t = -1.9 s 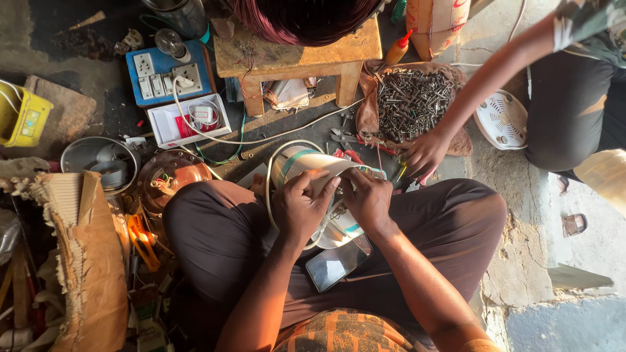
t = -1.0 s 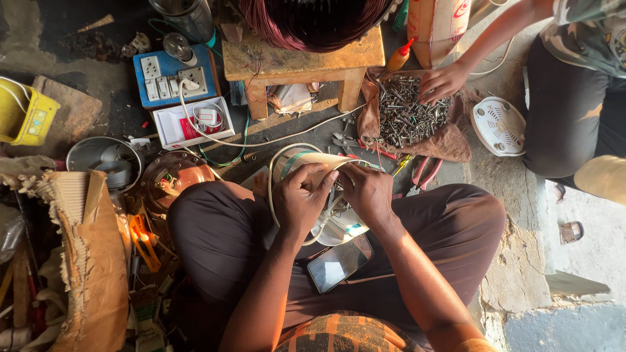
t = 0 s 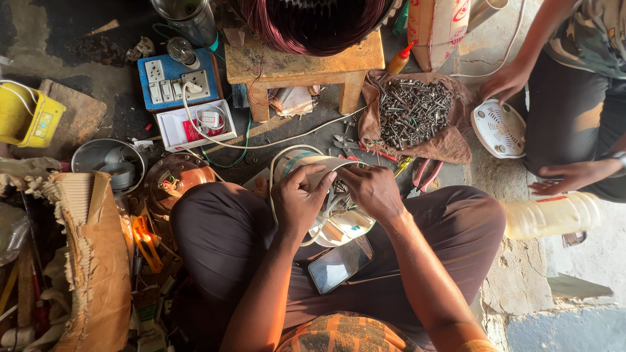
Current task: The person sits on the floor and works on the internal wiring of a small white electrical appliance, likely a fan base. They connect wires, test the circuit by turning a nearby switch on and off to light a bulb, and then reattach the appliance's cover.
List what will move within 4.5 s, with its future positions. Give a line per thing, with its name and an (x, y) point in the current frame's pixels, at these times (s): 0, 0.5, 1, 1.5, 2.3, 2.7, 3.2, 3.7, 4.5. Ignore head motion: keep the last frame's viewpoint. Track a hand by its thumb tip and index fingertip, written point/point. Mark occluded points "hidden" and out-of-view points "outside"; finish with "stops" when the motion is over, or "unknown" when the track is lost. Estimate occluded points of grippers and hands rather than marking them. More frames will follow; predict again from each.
white appliance housing with teal trim and internal wiring: (329, 198) (328, 200) (325, 195) (323, 195) (314, 182) (312, 166) (314, 163) (304, 181) (308, 188)
white power cord: (274, 167) (273, 167) (258, 179) (250, 183) (232, 173) (232, 157) (232, 151) (229, 172) (229, 174)
left hand: (333, 176)/(322, 168) (325, 163)/(309, 156) (294, 178)/(309, 167) (280, 182)/(300, 154) (320, 176)/(313, 158) (312, 140)/(309, 131) (330, 139)/(326, 135) (315, 163)/(311, 146) (330, 163)/(319, 156)
right hand: (350, 185)/(339, 168) (350, 180)/(329, 160) (329, 177)/(317, 158) (326, 174)/(319, 158) (347, 174)/(349, 166) (353, 159)/(353, 152) (351, 161)/(354, 153) (351, 168)/(348, 159) (335, 164)/(332, 152)

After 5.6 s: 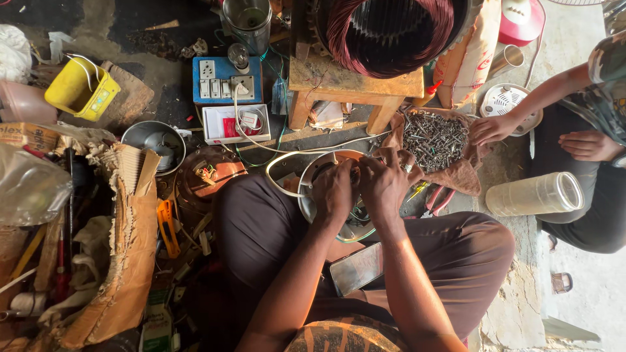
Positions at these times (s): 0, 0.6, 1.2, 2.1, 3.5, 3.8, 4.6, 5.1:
right hand: (361, 168)/(360, 161) (363, 169)/(362, 165) (359, 173)/(361, 165) (366, 183)/(365, 175) stops

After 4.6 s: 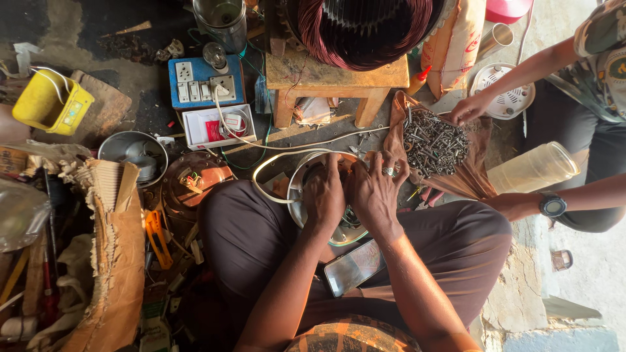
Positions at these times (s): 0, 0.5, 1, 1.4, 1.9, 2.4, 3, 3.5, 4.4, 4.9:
left hand: (338, 175)/(336, 154) (338, 175)/(336, 154) (344, 175)/(339, 159) (347, 175)/(341, 159) (349, 179)/(339, 166) (350, 180)/(341, 167) (350, 186)/(344, 166) (348, 185)/(343, 170) (353, 186)/(354, 166) (352, 184)/(343, 162)
right hand: (354, 178)/(356, 166) (353, 178)/(357, 167) (352, 177)/(354, 170) (353, 177)/(350, 170) (352, 181)/(349, 174) (355, 188)/(353, 174) (355, 193)/(351, 181) (355, 193)/(350, 180) stops

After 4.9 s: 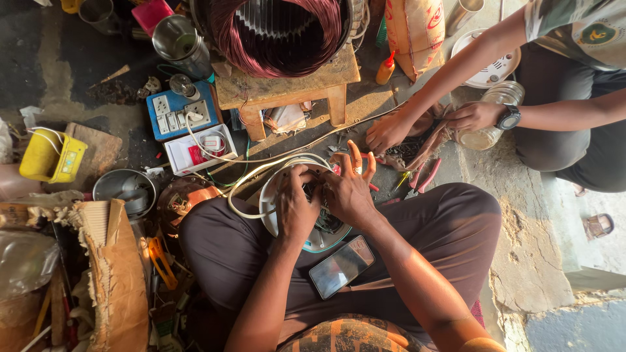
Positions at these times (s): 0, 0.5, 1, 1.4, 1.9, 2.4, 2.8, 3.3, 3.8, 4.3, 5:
white appliance housing with teal trim and internal wiring: (306, 207) (309, 208) (306, 203) (304, 203) (303, 203) (304, 203) (305, 202) (305, 204) (304, 201) (304, 202) (295, 173)
left hand: (321, 186)/(306, 167) (325, 191)/(316, 178) (315, 184)/(304, 172) (314, 187)/(305, 173) (315, 186)/(303, 175) (315, 188)/(302, 170) (316, 187)/(304, 172) (316, 186)/(299, 171) (314, 186)/(299, 173) (312, 182)/(298, 170) (289, 151)/(282, 140)
right hand: (326, 191)/(321, 178) (329, 191)/(324, 174) (320, 218)/(324, 191) (312, 220)/(323, 194) (310, 214)/(327, 190) (311, 213)/(326, 184) (312, 215)/(328, 187) (317, 216)/(326, 185) (314, 205)/(323, 181) (318, 212)/(320, 184) (330, 168)/(343, 150)

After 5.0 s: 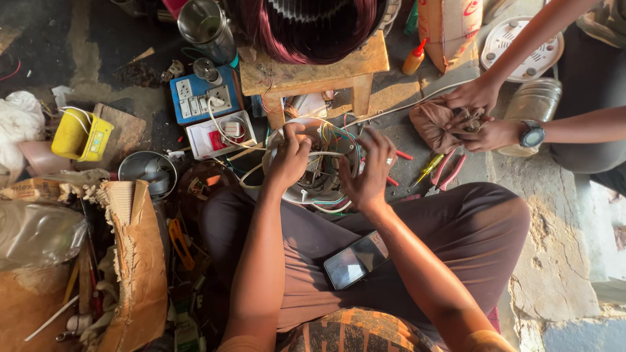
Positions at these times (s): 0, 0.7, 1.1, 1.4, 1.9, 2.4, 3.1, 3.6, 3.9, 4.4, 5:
white appliance housing with teal trim and internal wiring: (311, 162) (314, 141) (312, 137) (314, 137) (317, 139) (311, 158) stops
white power cord: (246, 178) (285, 163) (284, 160) (284, 163) (292, 184) (259, 182) (278, 201) (288, 202) stops
left hand: (306, 141)/(299, 130) (278, 131)/(275, 118) (274, 136)/(273, 116) (278, 136)/(277, 117) (278, 146)/(271, 132) (306, 138)/(300, 129) (325, 160)/(323, 123) (319, 156)/(323, 155) (295, 148)/(297, 162) (282, 136)/(294, 148) (311, 145)/(307, 146)
right hand: (347, 159)/(361, 140) (334, 174)/(338, 158) (335, 162)/(341, 141) (339, 163)/(345, 143) (350, 174)/(345, 146) (345, 140)/(358, 114) (346, 145)/(348, 135) (365, 134)/(371, 125) (352, 142)/(352, 134) (329, 149)/(330, 144) (324, 190)/(315, 182)

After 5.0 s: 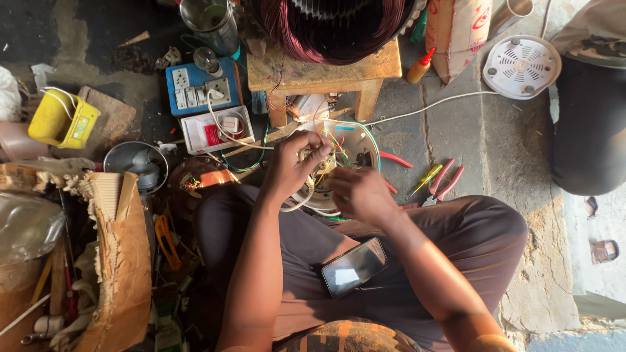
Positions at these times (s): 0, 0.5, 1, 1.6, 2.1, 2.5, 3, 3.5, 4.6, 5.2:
white power cord: (299, 203) (301, 203) (298, 203) (304, 199) (269, 185) stops
left hand: (329, 148)/(324, 147) (338, 135)/(338, 137) (320, 124)/(319, 107) (331, 148)/(336, 136) (339, 156)/(348, 131) (345, 156)/(349, 147) (343, 160)/(336, 161) (343, 172)/(339, 171) (342, 161)/(342, 130) (174, 130)/(168, 125)
right hand: (336, 194)/(329, 185) (323, 186)/(331, 187) (315, 203)/(316, 197) (364, 164)/(362, 155) (358, 164)/(359, 157) (362, 157)/(362, 151) (355, 162)/(355, 154) (355, 172)/(353, 165) (370, 160)/(377, 150) (379, 151)/(368, 154)

